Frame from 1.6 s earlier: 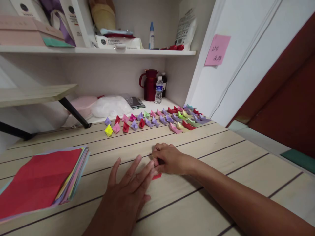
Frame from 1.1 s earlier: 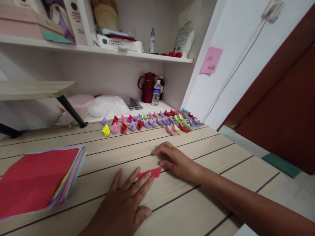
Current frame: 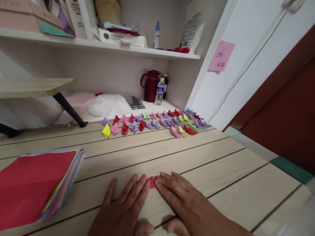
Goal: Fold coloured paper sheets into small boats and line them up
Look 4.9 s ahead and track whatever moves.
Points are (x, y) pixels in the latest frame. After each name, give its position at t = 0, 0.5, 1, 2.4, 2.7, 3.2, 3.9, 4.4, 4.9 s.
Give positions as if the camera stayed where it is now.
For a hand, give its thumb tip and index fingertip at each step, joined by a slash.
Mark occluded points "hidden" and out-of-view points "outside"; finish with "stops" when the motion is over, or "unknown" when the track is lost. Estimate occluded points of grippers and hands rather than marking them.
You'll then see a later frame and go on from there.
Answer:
red folded paper boat: (152, 182) (152, 182) (152, 182) hidden (161, 150) (148, 145) (143, 153) (140, 155) (142, 153)
left hand: (150, 223)/(156, 189) (152, 226)/(152, 187) (147, 218)/(151, 187) (126, 219)/(128, 223) (129, 147)/(134, 149) (143, 154)/(142, 155) (139, 151)/(139, 159) (145, 155)/(144, 157) (142, 154)/(141, 157)
right hand: (166, 235)/(157, 186) outside/(158, 183) (165, 220)/(153, 186) unknown

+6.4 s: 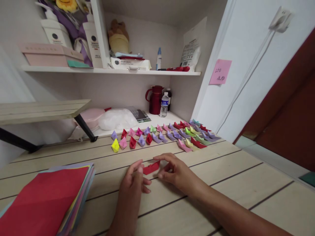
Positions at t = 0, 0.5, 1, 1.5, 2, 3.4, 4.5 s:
red folded paper boat: (151, 168) (150, 169) (147, 174) (151, 174) (154, 177) (158, 176) (158, 178)
left hand: (143, 166)/(143, 162) (135, 175)/(135, 163) (142, 180)/(146, 175) (146, 181)/(153, 180) (148, 183)/(155, 177) (151, 182)/(156, 186) (152, 182)/(155, 188)
right hand: (158, 176)/(154, 161) (163, 171)/(158, 163) (162, 176)/(157, 168) (161, 161)/(156, 159) (161, 169)/(160, 173) (160, 171)/(156, 166) (162, 176)/(160, 181)

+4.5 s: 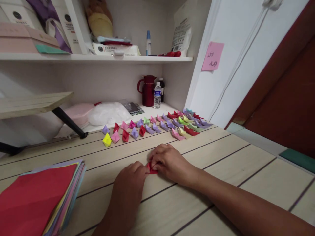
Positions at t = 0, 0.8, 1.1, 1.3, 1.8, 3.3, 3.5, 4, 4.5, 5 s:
red folded paper boat: (151, 168) (152, 172) (152, 164) (151, 163) (151, 164) (143, 176) (143, 176) (144, 166) (144, 166) (163, 137)
left hand: (145, 173)/(149, 178) (143, 171)/(149, 173) (142, 169)/(148, 172) (142, 168)/(148, 171) (143, 170)/(150, 172) (138, 166)/(141, 170) (139, 166)/(141, 171) (127, 158)/(132, 159) (125, 159)/(129, 158) (126, 159)/(128, 158)
right hand: (155, 166)/(153, 170) (155, 170)/(154, 173) (157, 166)/(151, 159) (162, 151)/(160, 150) (161, 159)/(155, 157) (152, 171)/(151, 176) (152, 171)/(151, 175) (154, 167)/(149, 166) (154, 165)/(151, 165) (170, 140)/(167, 140)

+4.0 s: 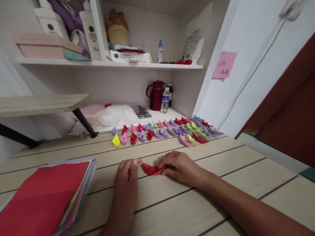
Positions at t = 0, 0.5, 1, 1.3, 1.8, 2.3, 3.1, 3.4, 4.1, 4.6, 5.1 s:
red folded paper boat: (153, 170) (151, 170) (168, 143) (174, 143) (175, 141) (175, 141) (175, 141) (175, 141) (174, 138) (177, 144) (177, 144)
left hand: (137, 160)/(141, 161) (135, 160)/(138, 160) (136, 161)/(137, 160) (138, 161)/(140, 162) (143, 166)/(146, 167) (145, 165)/(147, 167) (145, 166)/(146, 168) (145, 166)/(146, 169) (145, 166)/(147, 169) (146, 166)/(147, 170) (147, 170)/(151, 175)
right hand: (162, 172)/(158, 171) (163, 170)/(159, 169) (179, 146)/(175, 146) (184, 146)/(182, 146) (184, 146)/(185, 142) (187, 145)/(184, 144) (184, 144)/(182, 143) (185, 144)/(182, 144) (175, 144)/(173, 146) (159, 170)/(154, 168) (160, 171)/(154, 170)

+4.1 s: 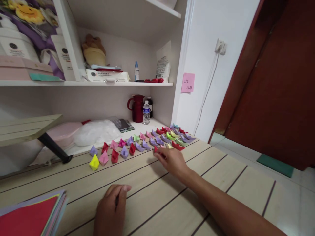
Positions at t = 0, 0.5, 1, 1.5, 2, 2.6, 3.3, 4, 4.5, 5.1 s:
red square paper sheet: (29, 216) (29, 216) (29, 216) (29, 216) outside outside outside outside stops
left hand: (126, 188)/(129, 190) (126, 187)/(129, 192) (128, 192)/(133, 197) outside/(50, 235) outside outside unknown
right hand: (156, 158)/(155, 160) (141, 189)/(136, 187) (142, 190)/(137, 190) stops

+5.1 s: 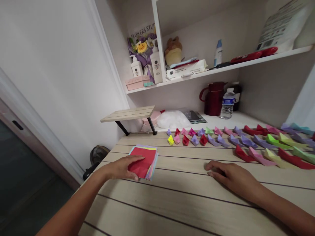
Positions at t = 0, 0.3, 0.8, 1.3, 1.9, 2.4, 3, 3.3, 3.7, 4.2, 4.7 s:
red square paper sheet: (142, 161) (142, 162) (142, 161) (142, 161) (143, 160) (143, 159) (221, 190) (212, 178) (209, 172) outside outside
left hand: (138, 183)/(144, 159) (139, 178)/(143, 161) (139, 179)/(144, 163) (139, 177)/(143, 164) (140, 170)/(144, 164) (141, 153)/(138, 156) (210, 164)/(207, 170) (179, 147)/(189, 151) (168, 144)/(184, 147) (214, 187)/(220, 184) outside
right hand: (211, 172)/(206, 170) (211, 172)/(206, 171) (212, 172)/(206, 170) (212, 172)/(206, 170) (211, 172)/(206, 169) (212, 171)/(205, 167) (217, 172)/(212, 159) (217, 159)/(215, 153) (231, 162)/(230, 165) outside outside

